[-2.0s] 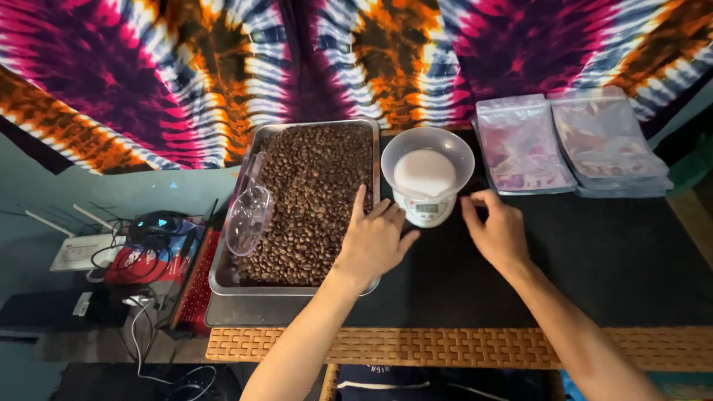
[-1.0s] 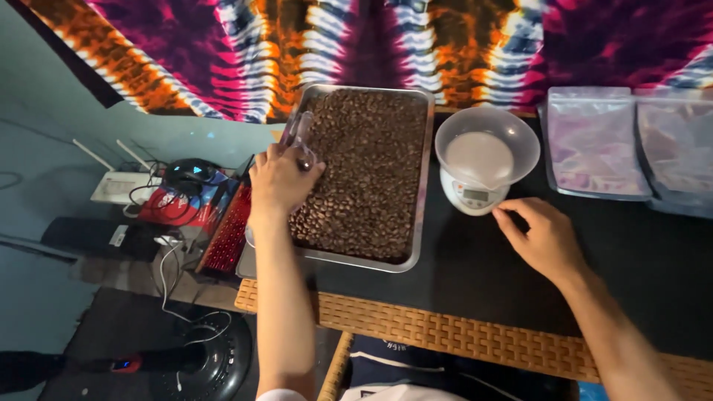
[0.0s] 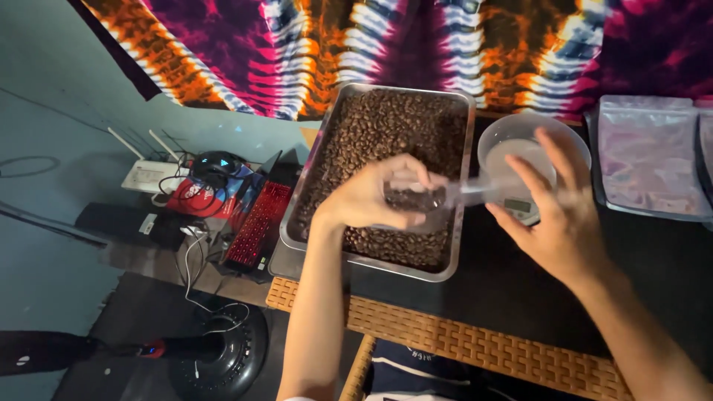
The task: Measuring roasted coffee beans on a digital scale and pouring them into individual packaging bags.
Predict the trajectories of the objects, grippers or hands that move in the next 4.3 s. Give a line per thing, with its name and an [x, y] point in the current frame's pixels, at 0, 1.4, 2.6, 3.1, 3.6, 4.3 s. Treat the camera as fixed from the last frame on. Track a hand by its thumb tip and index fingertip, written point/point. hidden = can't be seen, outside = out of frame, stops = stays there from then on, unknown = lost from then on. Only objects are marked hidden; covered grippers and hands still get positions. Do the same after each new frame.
clear plastic scoop: [432, 198] [414, 208] [427, 195] [432, 182] [437, 182] [448, 180]
left hand: [419, 223]/[427, 189] [406, 143]/[393, 182] [373, 121]/[384, 121] [356, 116]/[395, 120] [349, 109]/[382, 115] [362, 112]/[391, 119]
right hand: [490, 203]/[511, 156] [411, 263]/[411, 255] [471, 256]/[454, 227] [508, 250]/[485, 219] [514, 224]/[498, 202] [524, 199]/[501, 189]

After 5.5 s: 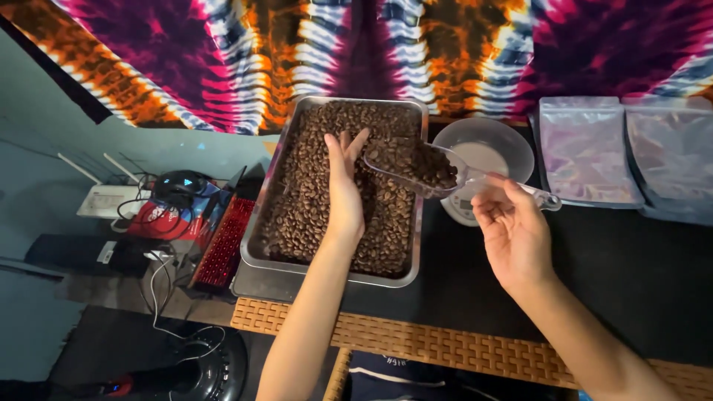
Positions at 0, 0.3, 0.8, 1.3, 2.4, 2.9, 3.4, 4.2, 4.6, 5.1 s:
clear plastic scoop: [432, 172] [446, 169] [552, 157] [581, 151] [582, 167] [584, 166] stops
left hand: [329, 135]/[366, 124] [345, 132]/[388, 120] [450, 108]/[493, 113] [469, 111]/[462, 121] [473, 157]/[452, 149] [477, 158]/[456, 152] [477, 159]/[456, 150] stops
right hand: [511, 183]/[490, 174] [527, 180]/[505, 171] [610, 162]/[591, 145] [642, 150]/[614, 140] [626, 164]/[610, 156] stops

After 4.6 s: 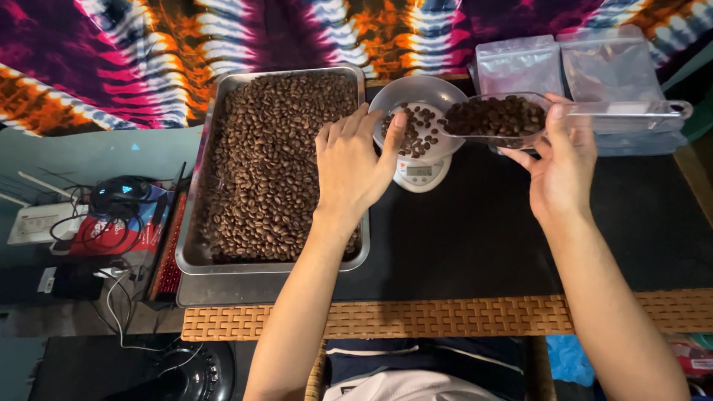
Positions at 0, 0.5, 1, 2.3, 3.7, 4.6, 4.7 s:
clear plastic scoop: [521, 118] [521, 119] [523, 118] [506, 120] [505, 113] stops
right hand: [556, 108]/[548, 100] [559, 107]/[548, 102] [559, 108]/[549, 100] [542, 114]/[528, 102] [528, 111]/[540, 119] [533, 109]/[533, 101] [536, 110]/[536, 100]

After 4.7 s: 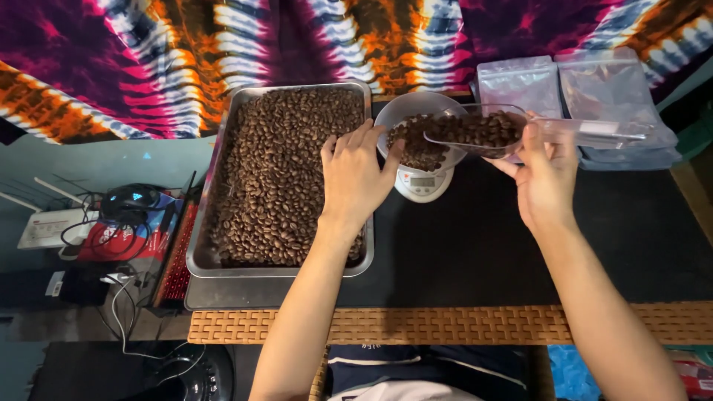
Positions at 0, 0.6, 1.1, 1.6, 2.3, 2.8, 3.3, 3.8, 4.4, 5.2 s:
clear plastic scoop: [500, 130] [529, 127] [536, 125] [535, 125] [531, 127] [527, 126] [524, 127] [494, 139] [463, 142] [381, 164]
left hand: [402, 143]/[382, 129] [399, 143]/[383, 128] [398, 142]/[381, 126] [397, 142]/[380, 127] [395, 142]/[380, 127] [395, 142]/[380, 127] [396, 142]/[379, 126] [410, 139]/[411, 121] [378, 116]/[392, 108] [339, 112]/[341, 109]
right hand: [533, 125]/[533, 115] [562, 121]/[565, 108] [570, 117]/[574, 107] [567, 118]/[568, 109] [565, 119]/[564, 111] [575, 119]/[557, 120] [574, 119]/[553, 118] [544, 129]/[511, 121] [524, 154]/[504, 139] [383, 270]/[398, 201]

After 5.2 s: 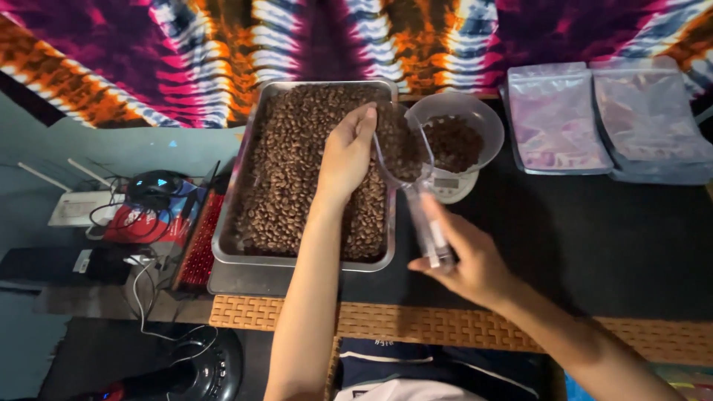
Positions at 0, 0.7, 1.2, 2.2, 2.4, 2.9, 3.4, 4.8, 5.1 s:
clear plastic scoop: [408, 163] [360, 189] stops
silvery zip pouch: [556, 117] [556, 117] [556, 117] [556, 117] [556, 117] [556, 117] [556, 117] [448, 227] [449, 232]
left hand: [370, 108]/[371, 105] [342, 146]/[347, 137] [340, 150]/[348, 139] [319, 131]/[328, 127] [321, 128]/[327, 123] [328, 128]/[332, 123] [361, 121]/[365, 117] [443, 174]/[447, 181] [454, 184]/[447, 177]
right hand: [406, 267]/[425, 199] [384, 275]/[394, 193] [448, 156]/[438, 136] [349, 174]/[342, 162] [350, 175]/[342, 164] [374, 152]/[373, 144] [528, 175]/[551, 143] [480, 221]/[480, 202] [467, 180]/[469, 162]

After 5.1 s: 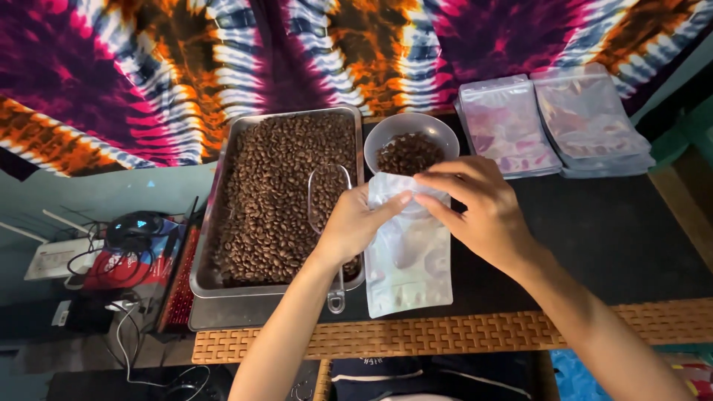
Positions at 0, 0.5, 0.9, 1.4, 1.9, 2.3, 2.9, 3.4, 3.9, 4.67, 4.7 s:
translucent plastic bowl: [411, 146] [411, 146] [411, 146] [411, 146] [414, 141] [416, 105] stops
silvery zip pouch: [408, 244] [403, 241] [403, 243] [377, 212] [409, 241] stops
left hand: [411, 198]/[406, 192] [415, 203]/[413, 192] [415, 205]/[416, 182] [360, 168]/[369, 168] [398, 194]/[402, 199] [400, 195]/[400, 202] [394, 191]/[394, 203] stops
right hand: [420, 193]/[418, 177] [423, 194]/[423, 185] [406, 200]/[407, 206] [439, 146]/[464, 135] [451, 154]/[446, 155] [458, 125]/[455, 112] [463, 137]/[467, 103] [461, 135]/[470, 95] stops

